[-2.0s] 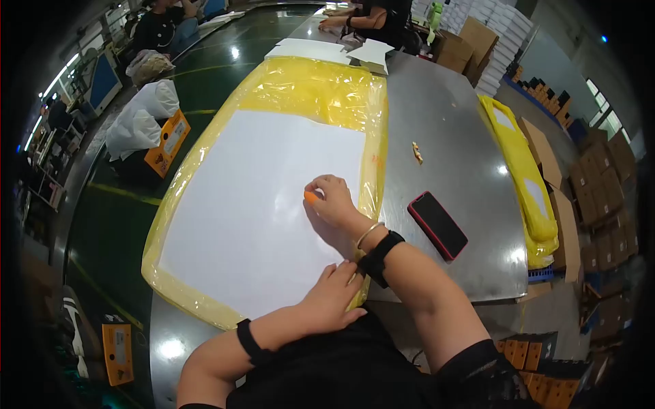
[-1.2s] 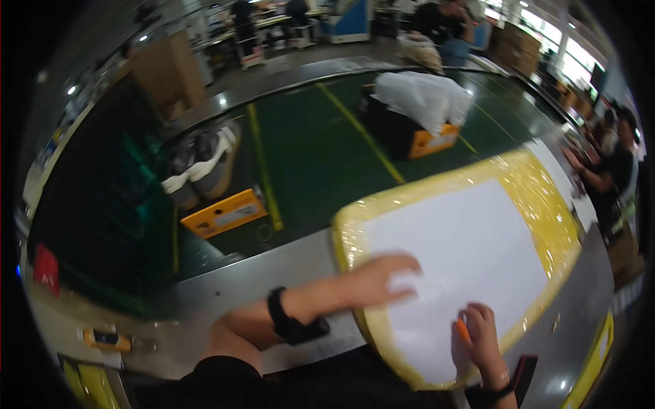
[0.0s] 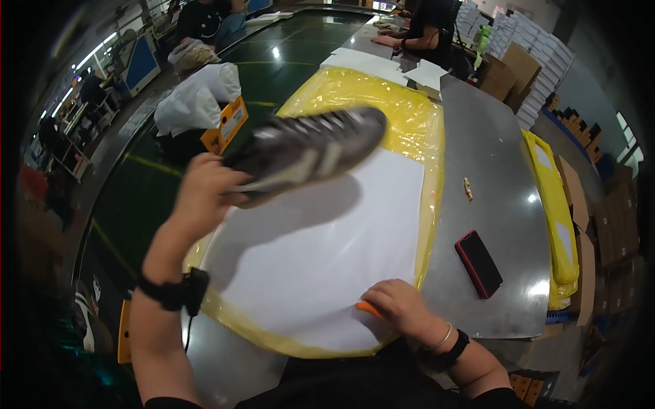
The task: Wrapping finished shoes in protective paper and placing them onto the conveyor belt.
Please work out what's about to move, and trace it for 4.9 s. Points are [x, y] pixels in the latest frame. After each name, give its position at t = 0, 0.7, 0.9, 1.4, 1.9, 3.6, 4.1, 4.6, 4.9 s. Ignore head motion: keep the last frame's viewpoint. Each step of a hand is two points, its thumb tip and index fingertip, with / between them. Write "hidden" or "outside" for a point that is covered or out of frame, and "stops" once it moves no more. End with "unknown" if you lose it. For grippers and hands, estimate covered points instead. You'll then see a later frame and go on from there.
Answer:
grey sneaker with white stripes: [302, 153] [332, 181] [323, 184] [305, 252] [304, 209] [105, 241] [104, 259] stops
grey sneaker with white stripes: [86, 319] [86, 319] [86, 319] [86, 319] [86, 319] [86, 319] [99, 291] [52, 199] [315, 169]
white wrapping paper sheet: [317, 251] [290, 177] [299, 180] [304, 252] [312, 206] [108, 239] [104, 257] stops
white wrapping paper sheet: hidden hidden hidden hidden hidden [244, 287] [244, 287] [304, 264] [315, 261]
left hand: [239, 201]/[243, 183] [321, 199]/[323, 153] [321, 211]/[320, 171] [304, 205]/[303, 226] [273, 246]/[275, 180] [104, 240]/[111, 226] [92, 279]/[90, 284] [61, 253]/[59, 240] [247, 212]/[245, 200]
right hand: [364, 306]/[368, 300] [380, 154]/[383, 141] [335, 201]/[335, 143] [331, 276]/[306, 228] [319, 276]/[321, 245] [330, 257]/[326, 250] [351, 296]/[351, 283] [356, 324]/[357, 317] [354, 324]/[353, 315]

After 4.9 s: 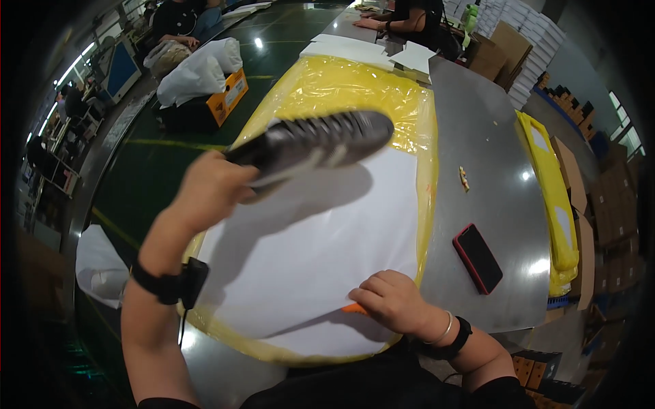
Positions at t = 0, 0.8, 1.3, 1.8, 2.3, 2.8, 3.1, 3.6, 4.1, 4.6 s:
grey sneaker with white stripes: [307, 148] [291, 167] [246, 224] [264, 202] [292, 299] [275, 249] [280, 240] [104, 252] [100, 269] [111, 249]
white wrapping paper sheet: [312, 240] [254, 168] [231, 213] [263, 202] [299, 299] [272, 247] [277, 236] [116, 243] [102, 268] [111, 249]
left hand: [242, 197]/[239, 185] [299, 209]/[297, 160] [210, 211]/[215, 209] [276, 224]/[263, 171] [262, 308]/[276, 257] [268, 290]/[270, 206] [281, 284]/[274, 200] [194, 277]/[132, 221] [97, 258]/[113, 247] [171, 285]/[158, 279]
right hand: [356, 304]/[355, 295] [318, 197]/[311, 125] [313, 242]/[291, 196] [289, 189]/[295, 160] [389, 218]/[371, 214] [307, 209]/[325, 201] [291, 195]/[296, 178] [313, 311]/[302, 292] [323, 294]/[313, 273] [320, 297]/[312, 271]

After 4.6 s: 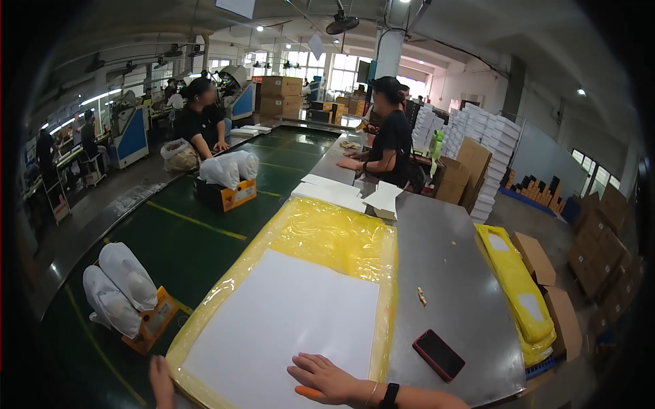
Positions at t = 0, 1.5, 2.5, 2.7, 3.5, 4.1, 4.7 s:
yellow plastic pack of paper: [297, 302] [299, 318] [298, 331] [302, 329] [295, 333] [296, 324] [289, 330]
left hand: [157, 357]/[143, 348] [176, 375]/[156, 366] [162, 377]/[154, 367] [165, 376]/[155, 366] [214, 352]/[194, 327] [260, 384]/[246, 350] [263, 387]/[248, 352]
right hand: [301, 389]/[295, 369] [337, 408]/[340, 391] outside/[344, 396] outside/[348, 395] [329, 354]/[335, 334] [317, 256]/[338, 241] [321, 259]/[343, 242]

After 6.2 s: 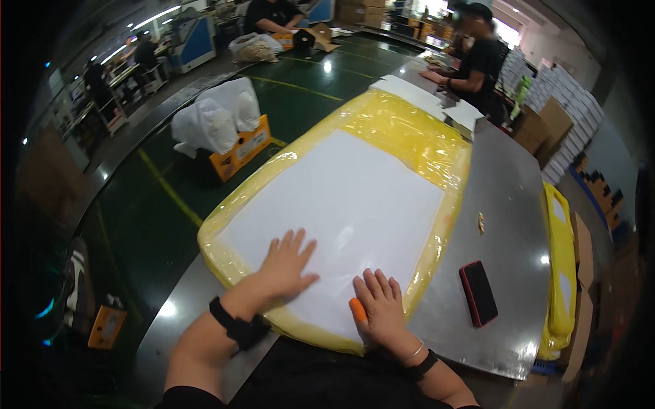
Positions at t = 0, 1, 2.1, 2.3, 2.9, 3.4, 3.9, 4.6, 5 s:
grey sneaker with white stripes: [80, 281] [84, 266] [372, 146] [383, 162] [373, 148] [373, 148] [374, 148] [336, 209] [357, 172]
white wrapping paper sheet: [333, 225] [333, 225] [350, 223] [350, 212] [349, 132] [336, 139] [333, 160] [335, 226] [354, 188]
left hand: [315, 276]/[311, 242] [92, 285]/[82, 280] [318, 164]/[322, 146] [349, 173]/[354, 162] [329, 171]/[338, 124] [238, 130]/[235, 121] [366, 177]/[371, 160] [348, 196]/[326, 210] [319, 216]/[333, 165]
right hand: [354, 302]/[359, 280] [389, 305]/[389, 286] [375, 271]/[383, 266] [381, 233]/[388, 223] [417, 144]/[421, 126] [407, 108]/[407, 112] [393, 166]/[393, 139] [363, 238]/[348, 211] [344, 174]/[351, 152]

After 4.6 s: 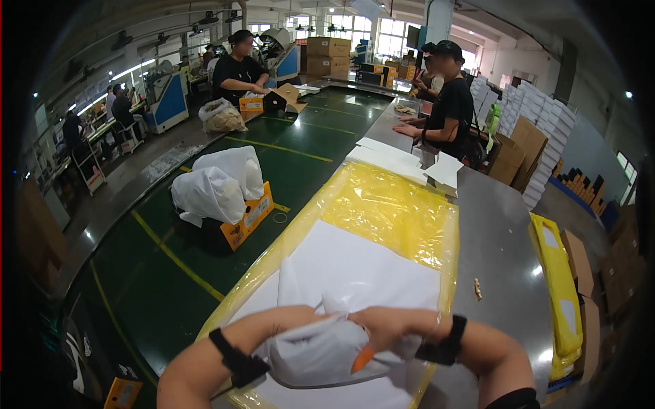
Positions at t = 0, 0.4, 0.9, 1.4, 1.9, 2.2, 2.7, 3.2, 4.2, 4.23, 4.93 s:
grey sneaker with white stripes: [327, 350] [345, 312] [326, 375] [332, 318] [330, 319] [316, 334] [102, 306] [100, 320] stops
grey sneaker with white stripes: [75, 363] [75, 363] [75, 363] [75, 363] [75, 363] [75, 363] [75, 363] [79, 314] [366, 268] [370, 275] [358, 278]
white wrapping paper sheet: [327, 346] [343, 309] [338, 363] [332, 317] [330, 319] [316, 332] [104, 305] [100, 320] stops
white wrapping paper sheet: hidden hidden hidden hidden hidden hidden [340, 307] [340, 307] [337, 325] [336, 330] [313, 273]
left hand: [337, 319]/[315, 327] [308, 343]/[315, 284] [295, 390]/[319, 358] [312, 357]/[330, 292] [312, 356]/[328, 296] [300, 363]/[309, 309] [95, 300]/[110, 294] [86, 310]/[79, 311] [310, 289]/[308, 280] [315, 295]/[314, 285] [351, 293]/[352, 251]
right hand: [360, 368]/[339, 335] [330, 306]/[335, 278] [400, 319]/[395, 312] [344, 280]/[359, 270] [339, 307]/[335, 296] [390, 185]/[408, 149] [357, 349]/[355, 343] [357, 355]/[357, 348] [371, 375]/[374, 369] [372, 366]/[375, 361] [376, 299]/[383, 260]

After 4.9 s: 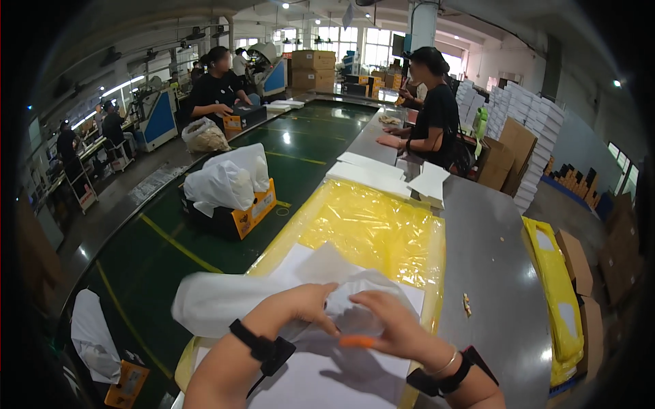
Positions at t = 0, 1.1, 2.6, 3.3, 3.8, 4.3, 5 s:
grey sneaker with white stripes: [333, 309] [315, 314] [312, 341] [104, 325] [113, 314] stops
grey sneaker with white stripes: [79, 372] [79, 372] [79, 372] [79, 372] [87, 357] [66, 268] [322, 318]
white wrapping paper sheet: [297, 299] [330, 306] [314, 340] [105, 325] [113, 314] stops
white wrapping paper sheet: hidden hidden hidden [319, 337] [319, 337] [319, 341] [322, 303]
left hand: [331, 321]/[332, 279] [292, 339]/[295, 284] [293, 372]/[308, 317] [81, 309]/[96, 313] [89, 355]/[79, 353] [74, 313]/[66, 295] [289, 328]/[290, 309]
right hand: [351, 330]/[357, 291] [309, 322]/[314, 296] [327, 345]/[326, 340] [333, 386]/[324, 375] [331, 403]/[330, 392] outside/[357, 403] [341, 269]/[346, 266]

